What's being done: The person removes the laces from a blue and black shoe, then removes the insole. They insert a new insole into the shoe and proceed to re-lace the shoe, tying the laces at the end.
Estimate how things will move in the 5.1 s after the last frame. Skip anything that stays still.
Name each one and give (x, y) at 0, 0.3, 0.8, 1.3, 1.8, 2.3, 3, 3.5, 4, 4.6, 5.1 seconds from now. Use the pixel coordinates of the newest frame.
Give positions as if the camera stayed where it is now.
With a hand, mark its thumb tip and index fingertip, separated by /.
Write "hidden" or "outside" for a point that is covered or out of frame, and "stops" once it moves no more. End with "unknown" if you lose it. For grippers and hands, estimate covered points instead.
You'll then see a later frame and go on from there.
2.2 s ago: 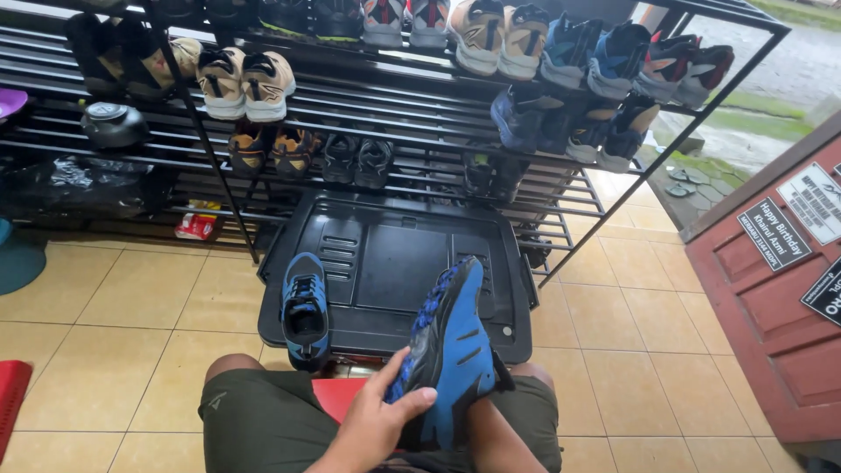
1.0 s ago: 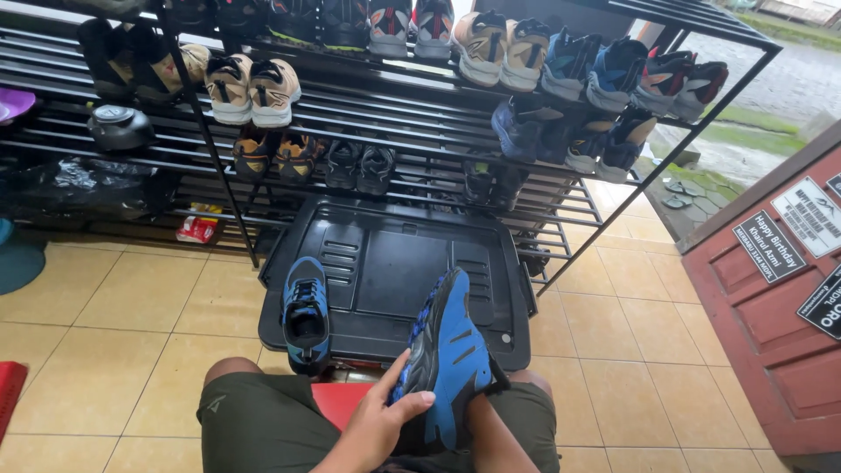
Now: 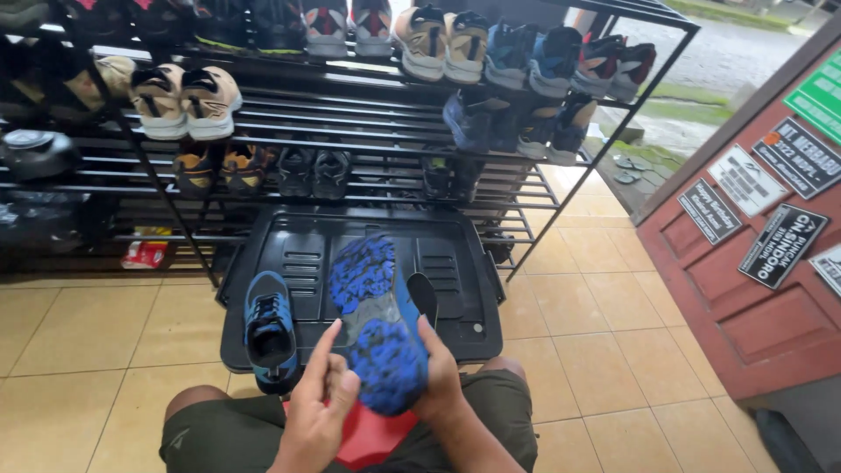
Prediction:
blue and black shoe without laces: (378, 323) (378, 334) (388, 331) (391, 334) (382, 357) (382, 338) (397, 345) (384, 310) (348, 369) (339, 364) (341, 368)
left hand: (350, 372)/(334, 324) (336, 341)/(372, 330) (352, 375)/(387, 348) (376, 353)/(370, 329) (355, 370)/(367, 340) (364, 370)/(345, 317) (384, 390)/(353, 322) (380, 389)/(323, 308) (332, 351)/(357, 361) (311, 359)/(343, 357) (314, 365)/(341, 364)
right hand: (418, 318)/(375, 319) (416, 325)/(366, 322) (434, 351)/(395, 338) (407, 349)/(394, 325) (387, 439)/(354, 395) (404, 425)/(354, 355) (420, 397)/(407, 348) (433, 346)/(401, 323) (429, 308)/(416, 302) (421, 340)/(423, 327) (422, 325)/(439, 322)

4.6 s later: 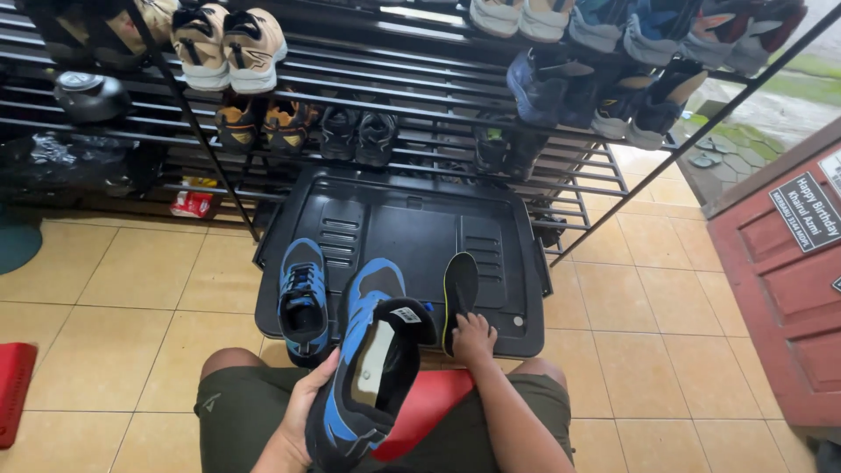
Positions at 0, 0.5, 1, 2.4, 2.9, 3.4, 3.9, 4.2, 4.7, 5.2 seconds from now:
blue and black shoe without laces: (368, 361) (370, 365) (364, 366) (327, 340) (334, 330) (339, 335) (352, 340) (361, 344) (356, 339) (361, 346)
black and yellow insole: (459, 300) (457, 303) (458, 301) (449, 320) (416, 428) (377, 431) (378, 437) (387, 446) (391, 449) (405, 454)
left hand: (339, 353)/(372, 354) (341, 359)/(370, 359) (336, 358)/(367, 354) (303, 346)/(336, 340) (319, 344)/(340, 325) (323, 352)/(339, 326) (337, 357)/(352, 330) (344, 359)/(356, 333) (335, 355)/(352, 335) (341, 358)/(367, 341)
right hand: (455, 329)/(457, 315) (457, 316)/(476, 314) (456, 338)/(466, 321) (461, 334)/(460, 330) (449, 406)/(438, 405) (395, 399)/(398, 396) (394, 395)/(407, 401) (392, 403)/(409, 410) (404, 417)/(425, 409) (412, 409)/(410, 399)

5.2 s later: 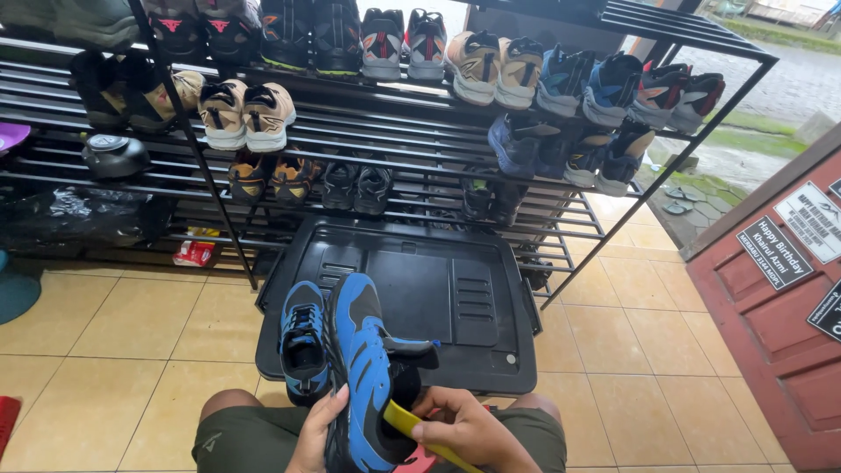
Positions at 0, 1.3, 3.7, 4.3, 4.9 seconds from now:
blue and black shoe without laces: (363, 373) (376, 379) (459, 109) (445, 151) (445, 151)
blue and black shoe with laces: (305, 340) (305, 340) (305, 340) (313, 334) (363, 375)
black and yellow insole: (410, 424) (398, 428) (463, 102) (454, 138) (454, 138)
black shoelace: (304, 319) (304, 319) (304, 319) (311, 310) (360, 355)
left hand: (345, 384)/(368, 369) (353, 385)/(386, 375) unknown
right hand: (411, 428)/(409, 420) (403, 408)/(399, 392) (459, 149)/(494, 143) (389, 311)/(397, 292) (370, 403)/(375, 364)

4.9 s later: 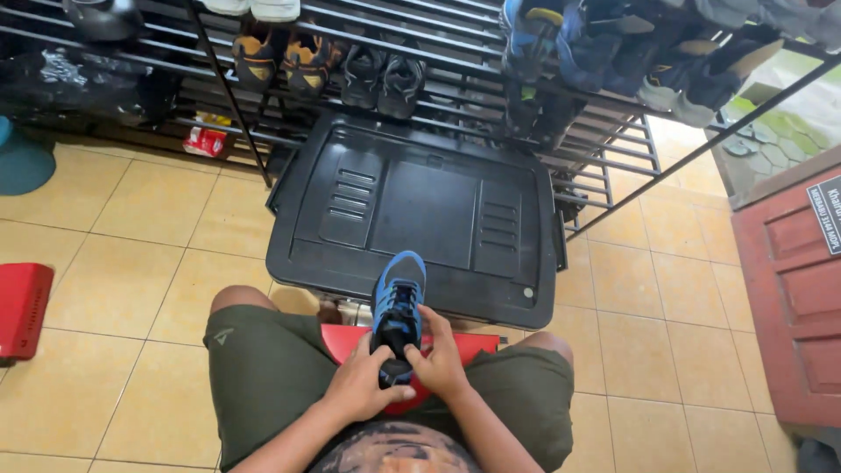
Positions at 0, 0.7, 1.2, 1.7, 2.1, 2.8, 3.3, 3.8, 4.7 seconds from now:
blue and black shoe with laces: (398, 315) (406, 355) stops
black shoelace: (402, 298) (408, 341) (406, 340) (399, 334) (407, 340) (413, 339) (423, 330) (407, 342) (415, 333)
left hand: (412, 392)/(393, 363) (406, 358)/(398, 364) (397, 365)/(400, 355) (371, 327)/(362, 307) (408, 362)/(406, 353) (407, 363)/(406, 362) (404, 361)/(404, 359) (382, 330)/(386, 341) (411, 348)/(414, 340)
right hand: (412, 345)/(419, 310) (410, 367)/(407, 358) (411, 361)/(414, 366) (410, 362)/(415, 360) (423, 354)/(417, 355) (435, 330)/(431, 334) (499, 297)/(507, 295) (414, 364)/(421, 355) (435, 349)/(442, 333)

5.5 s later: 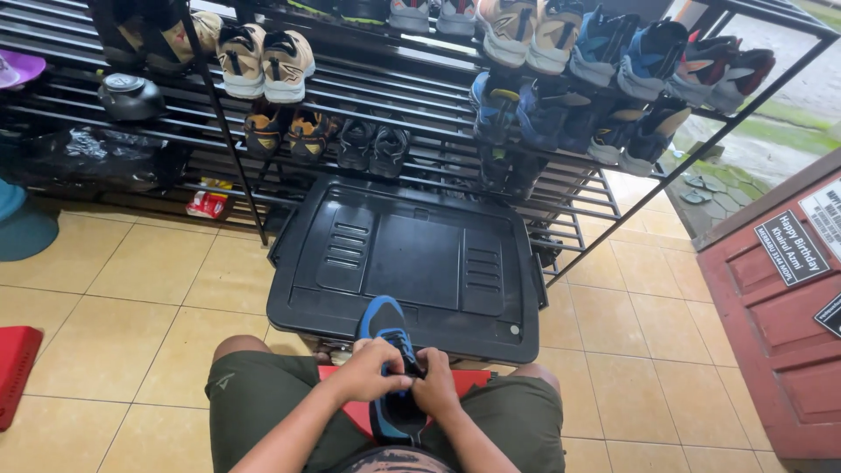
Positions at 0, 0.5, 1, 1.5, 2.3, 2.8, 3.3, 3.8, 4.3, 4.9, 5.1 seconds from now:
blue and black shoe with laces: (392, 368) (397, 363) (395, 364) (408, 364) (399, 366) (400, 361) stops
black shoelace: (398, 352) (405, 352) (390, 352) (301, 326) (407, 348) (466, 347) (413, 341) (432, 348) (421, 339) (419, 337) (425, 341)
left hand: (410, 383)/(398, 378) (407, 359)/(394, 373) (370, 324)/(365, 343) (261, 271)/(280, 293) (379, 364)/(383, 350) (377, 366)/(380, 338) (381, 356)/(390, 351) (390, 365)/(401, 340) (393, 366)/(405, 350) stops
right hand: (415, 380)/(419, 359) (423, 373)/(427, 354) (422, 370)/(429, 353) (433, 368)/(440, 350) (428, 365)/(436, 362) (558, 312)/(548, 320) (419, 358)/(418, 344) (444, 350)/(449, 347) (427, 351)/(420, 344) (418, 355)/(412, 348) (435, 349)/(430, 356)

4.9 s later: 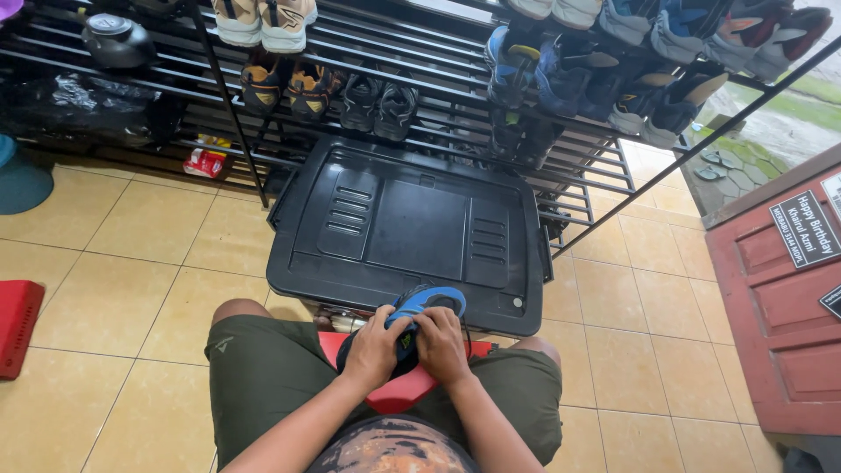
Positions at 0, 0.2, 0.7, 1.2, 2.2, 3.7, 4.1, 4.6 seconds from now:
blue and black shoe with laces: (406, 331) (407, 332) (404, 329) (410, 332) (408, 325) (390, 313) (390, 315) (402, 315)
black shoelace: (422, 307) (428, 312) (421, 311) (441, 323) (433, 315) (471, 304) (427, 302) (464, 306)
left hand: (396, 334)/(408, 319) (390, 334)/(406, 319) (388, 336)/(404, 319) (390, 340)/(404, 311) (386, 330)/(396, 310) (364, 318)/(368, 302) (364, 317)/(367, 301) (376, 323)/(384, 303)
right hand: (421, 326)/(415, 318) (438, 319)/(433, 327) (435, 321)/(430, 306) (482, 305)/(478, 306) (428, 327)/(432, 332) (482, 319)/(481, 319) (414, 324)/(413, 312) (492, 315)/(493, 309)

